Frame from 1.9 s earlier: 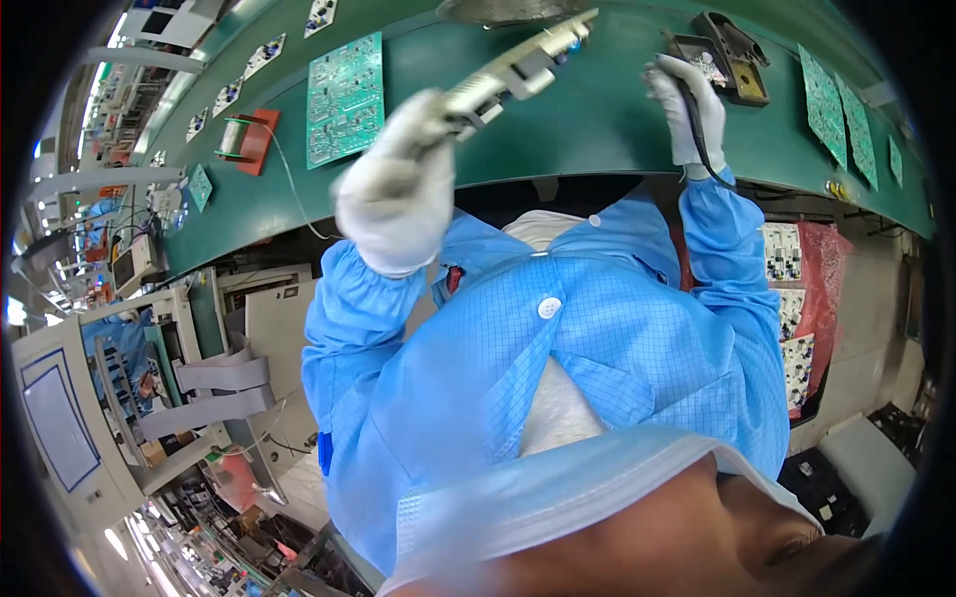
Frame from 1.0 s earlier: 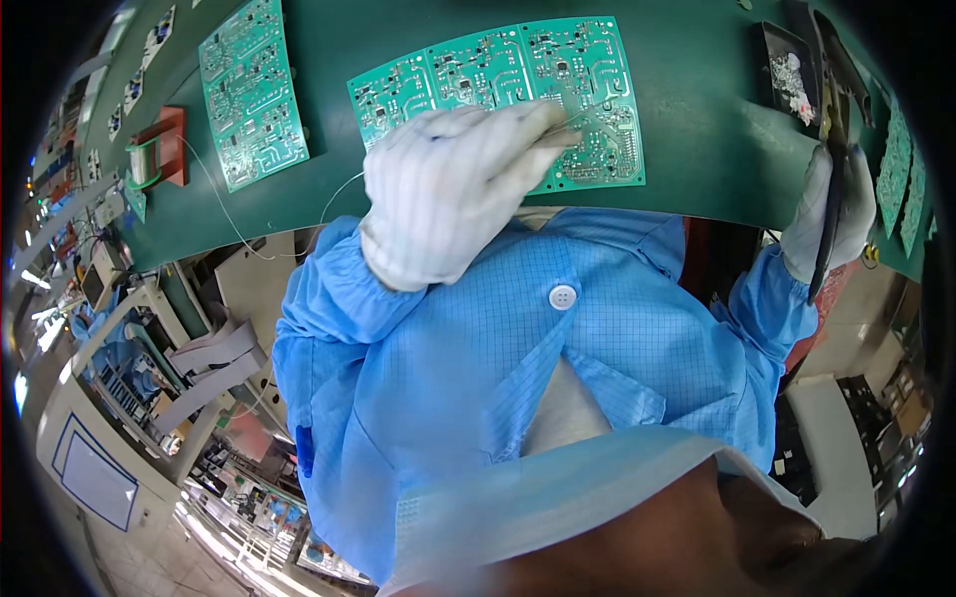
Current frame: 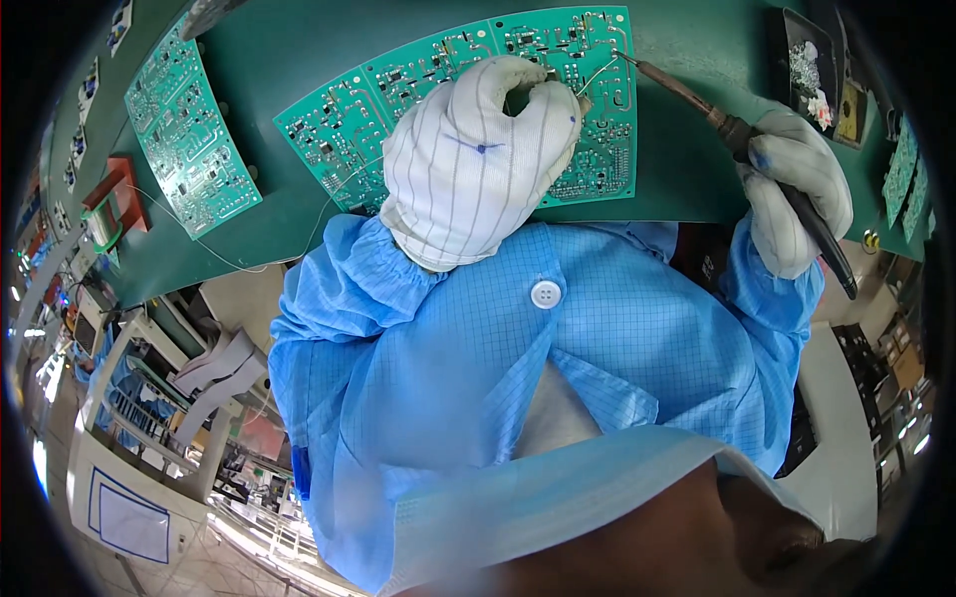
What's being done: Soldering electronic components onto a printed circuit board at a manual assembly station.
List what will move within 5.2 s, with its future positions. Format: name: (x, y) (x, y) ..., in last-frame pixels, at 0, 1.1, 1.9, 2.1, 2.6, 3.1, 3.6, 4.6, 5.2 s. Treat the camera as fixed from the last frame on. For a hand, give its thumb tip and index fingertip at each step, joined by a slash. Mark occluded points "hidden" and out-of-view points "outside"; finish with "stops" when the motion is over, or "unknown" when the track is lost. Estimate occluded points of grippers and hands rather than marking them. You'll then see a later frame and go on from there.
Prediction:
soldering iron with black handle: (742, 143) (769, 171) (723, 180) (723, 181) (830, 170) (762, 177) (713, 189) (832, 150) (763, 119)
thin silver solder wire: (323, 209) (327, 209) (331, 209) (331, 210) (327, 230) (315, 226) (324, 214) (280, 263) (300, 232)
left hand: (549, 109)/(554, 94) (558, 121)/(563, 110) (550, 111)/(568, 107) (553, 110)/(568, 107) (555, 119)/(571, 110) (544, 131)/(551, 117) (555, 118)/(566, 109) (449, 141)/(443, 136) (488, 140)/(476, 134)
right hand: (745, 185)/(758, 150) (761, 207)/(779, 179) (717, 205)/(745, 184) (716, 205)/(744, 183) (824, 186)/(839, 183) (769, 201)/(782, 180) (724, 206)/(737, 192) (829, 168)/(845, 162) (781, 150)/(793, 122)

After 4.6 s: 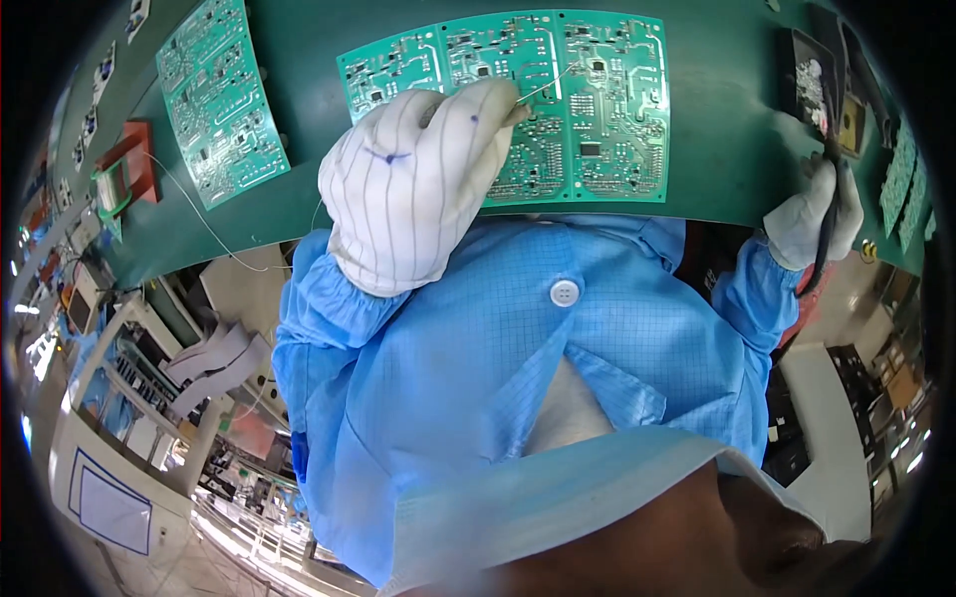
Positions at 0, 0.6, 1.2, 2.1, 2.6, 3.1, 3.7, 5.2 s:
green three-section circuit board panel: (508, 104) (508, 104) (508, 104) (493, 74) stops
soldering iron with black handle: (832, 157) (772, 125) (772, 122) (773, 125) (770, 122) (768, 121) (709, 183) (803, 178)
thin silver solder wire: (314, 221) (333, 197) (336, 192) (343, 178) (337, 183) (336, 192) (347, 193) (362, 194)
left hand: (495, 121)/(496, 111) (526, 127)/(520, 118) (517, 140)/(518, 130) (525, 91)/(523, 76) (536, 120)/(535, 110) (528, 126)/(523, 121) (545, 139)/(549, 128) (548, 141)/(543, 129)
right hand: (829, 172)/(843, 167) (788, 152)/(798, 127) (774, 145)/(793, 131) (776, 143)/(796, 130) (771, 143)/(791, 130) (771, 147)/(789, 129) (709, 206)/(729, 189) (804, 197)/(818, 190)

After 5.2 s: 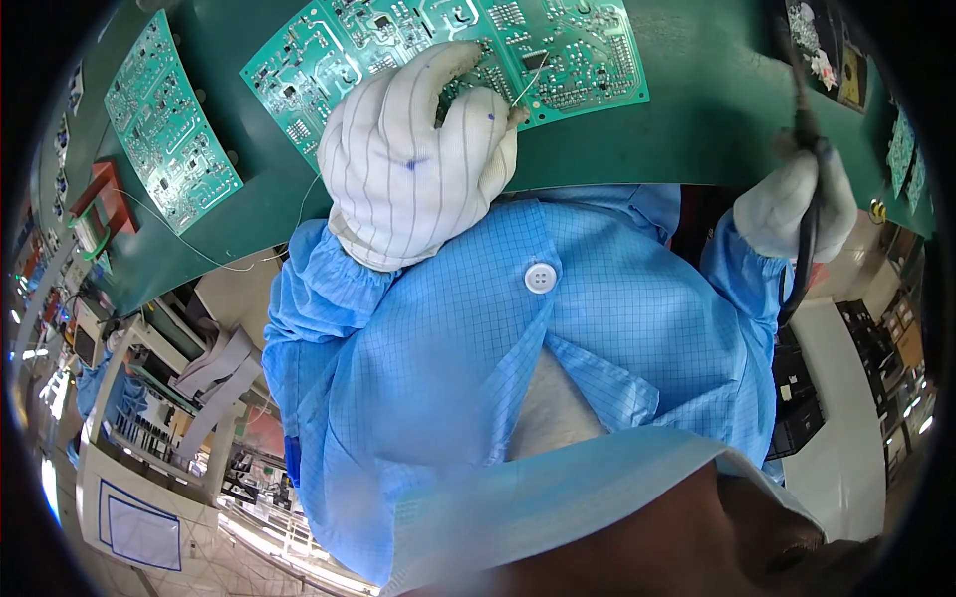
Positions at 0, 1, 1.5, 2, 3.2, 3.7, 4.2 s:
soldering iron with black handle: (807, 134) (700, 169) (700, 168) (824, 120) (768, 127) (821, 120) (781, 108)
thin silver solder wire: (303, 206) (320, 197) (321, 192) (323, 197) (303, 205) (248, 265) (280, 220)
left hand: (503, 112)/(490, 100) (568, 110)/(569, 97) (563, 97)/(563, 93) (550, 93)/(572, 71) (534, 73)/(566, 56) (480, 124)/(489, 107) (472, 128)/(470, 115)
right hand: (809, 156)/(825, 149) (691, 191)/(720, 173) (692, 195)/(716, 174) (820, 129)/(841, 119) (766, 152)/(785, 128) (829, 146)/(840, 134) (793, 129)/(801, 108)

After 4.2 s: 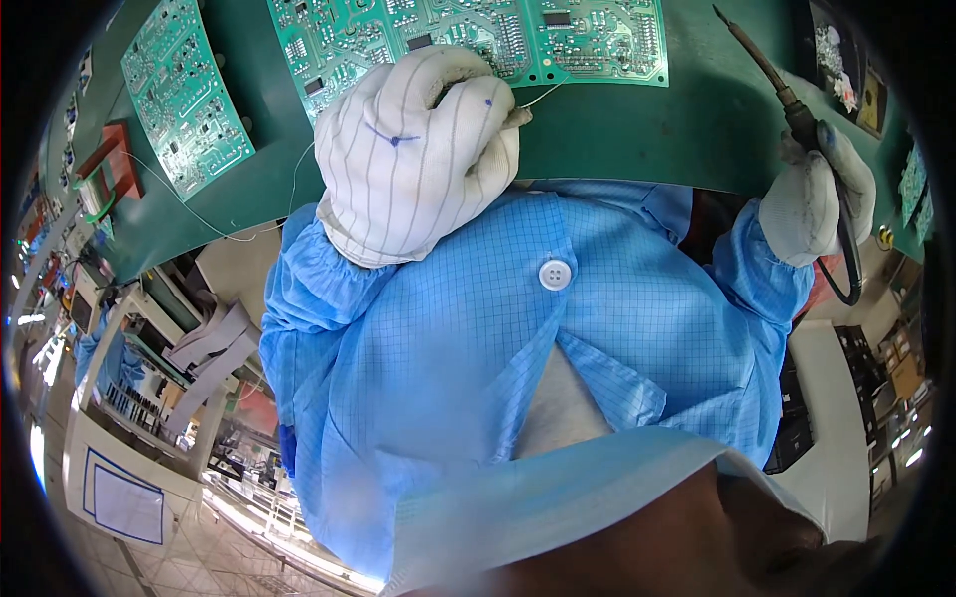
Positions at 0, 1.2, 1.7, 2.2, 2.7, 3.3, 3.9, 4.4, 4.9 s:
green three-section circuit board panel: (463, 27) (463, 27) (463, 27) (463, 27) (517, 27) (559, 25) stops
soldering iron with black handle: (804, 125) (738, 94) (736, 92) (739, 92) (749, 93) (746, 93) (746, 94) stops
thin silver solder wire: (293, 188) (294, 190) (294, 190) (243, 249) (248, 265) (286, 230) (293, 217) (299, 212) (301, 210)
left hand: (499, 113)/(499, 98) (490, 110)/(485, 97) (490, 107)/(485, 94) (411, 82)/(403, 81) (392, 79)/(335, 82) (471, 97)/(451, 100) (481, 110)/(467, 104) (485, 106)/(471, 100) (488, 110)/(478, 99)
right hand: (813, 147)/(823, 128) (744, 127)/(760, 98) (743, 125)/(758, 99) (745, 123)/(761, 99) (751, 121)/(773, 101) (755, 128)/(773, 103) (754, 129)/(770, 102) (752, 130)/(772, 106) (756, 137)/(775, 110)

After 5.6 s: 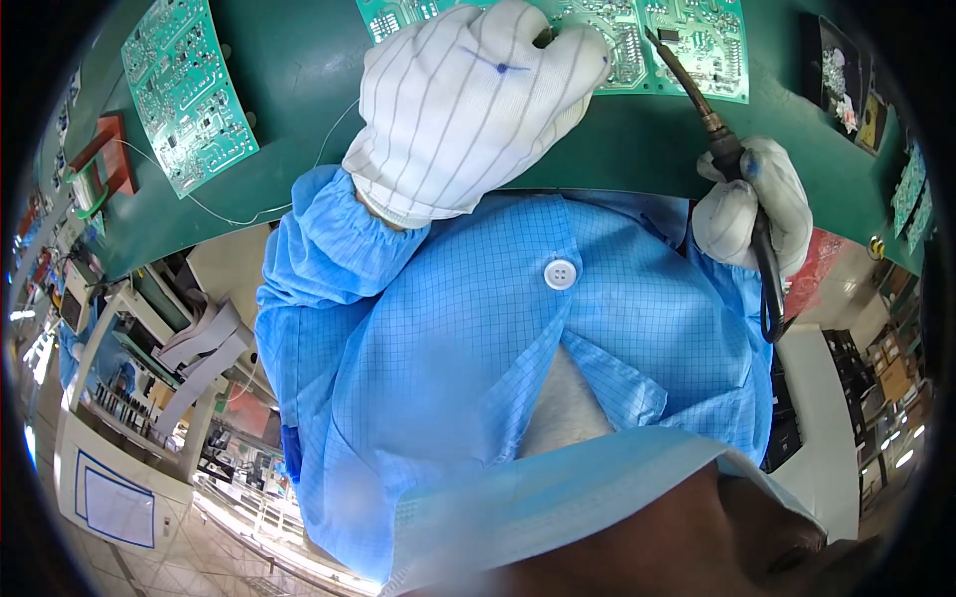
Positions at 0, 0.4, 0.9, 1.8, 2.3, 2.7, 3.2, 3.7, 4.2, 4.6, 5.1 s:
green three-section circuit board panel: (571, 33) (571, 33) (571, 33) (567, 68) (561, 67) (561, 67) (561, 67) (561, 67) (555, 61) stops
soldering iron with black handle: (726, 152) (713, 157) (713, 152) (846, 142) (658, 189) (641, 183) (684, 180) (829, 140) (728, 96) (731, 107) (733, 114)
thin silver solder wire: (317, 161) (323, 156) (319, 169) (308, 206) (313, 198) (309, 196) (308, 192) (292, 201) (291, 199) (293, 198) (231, 266)
left hand: (580, 66)/(582, 52) (585, 62)/(586, 47) (590, 87)/(577, 78) (520, 166)/(505, 145) (503, 108)/(500, 111) (504, 102)/(502, 104) (506, 116)/(499, 104) (474, 110)/(469, 112) (471, 109)/(466, 110) (483, 118)/(471, 105) (357, 78)/(322, 74)
right hand: (730, 173)/(759, 159) (707, 176)/(736, 163) (715, 162)/(736, 156) (853, 176)/(857, 169) (649, 209)/(678, 196) (636, 211)/(654, 188) (687, 196)/(687, 179) (831, 173)/(843, 158) (728, 132)/(758, 105) (728, 134)/(753, 110) (720, 144)/(736, 124)

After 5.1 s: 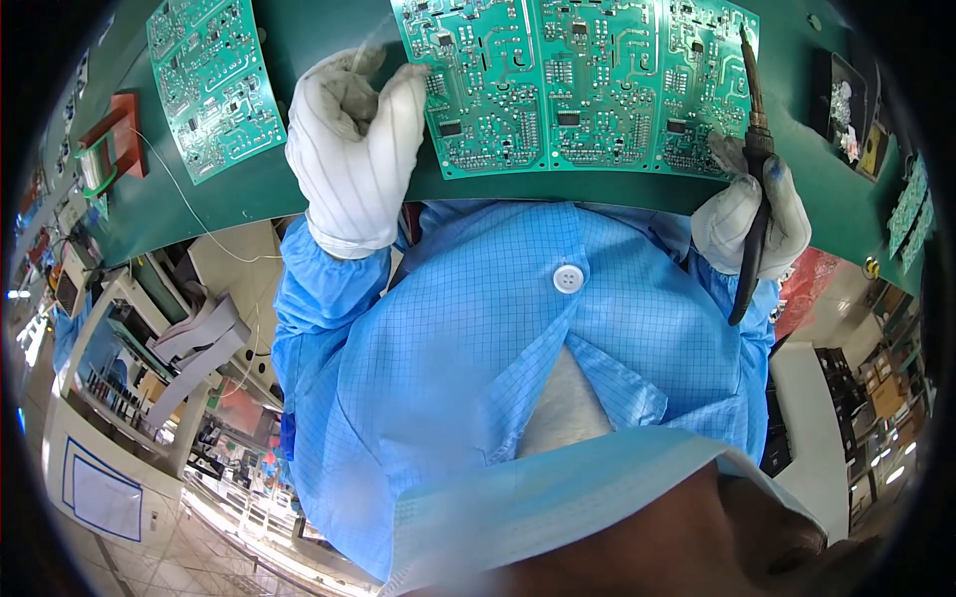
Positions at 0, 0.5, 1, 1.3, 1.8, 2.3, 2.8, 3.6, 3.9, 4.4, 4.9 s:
green three-section circuit board panel: (595, 81) (620, 85) (679, 101) (684, 107) stops
soldering iron with black handle: (759, 149) (774, 154) (823, 165) (823, 132) (820, 123) (809, 118) (807, 119) (857, 188) (876, 211) (799, 170) (779, 118)
thin silver solder wire: (261, 258) (267, 251) (269, 238) (347, 164) (326, 155) (438, 89) (438, 90) (315, 225) (316, 232) (364, 164) (358, 166)
left hand: (412, 76)/(376, 68) (451, 76)/(420, 39) (521, 56)/(506, 11) (559, 58)/(547, 46) (717, 82)/(727, 71) (674, 66)/(691, 50) (673, 67)/(684, 45) (612, 70)/(604, 56) (576, 82)/(571, 70) (584, 78)/(582, 67) (589, 66)/(584, 63)
right hand: (745, 176)/(760, 159) (759, 177)/(782, 162) (833, 196)/(848, 171) (842, 162)/(844, 128) (855, 166)/(849, 125) (839, 164)/(830, 126) (837, 167)/(831, 130) (846, 202)/(850, 173) (870, 223)/(880, 216) (814, 195)/(821, 173) (810, 159)/(799, 115)

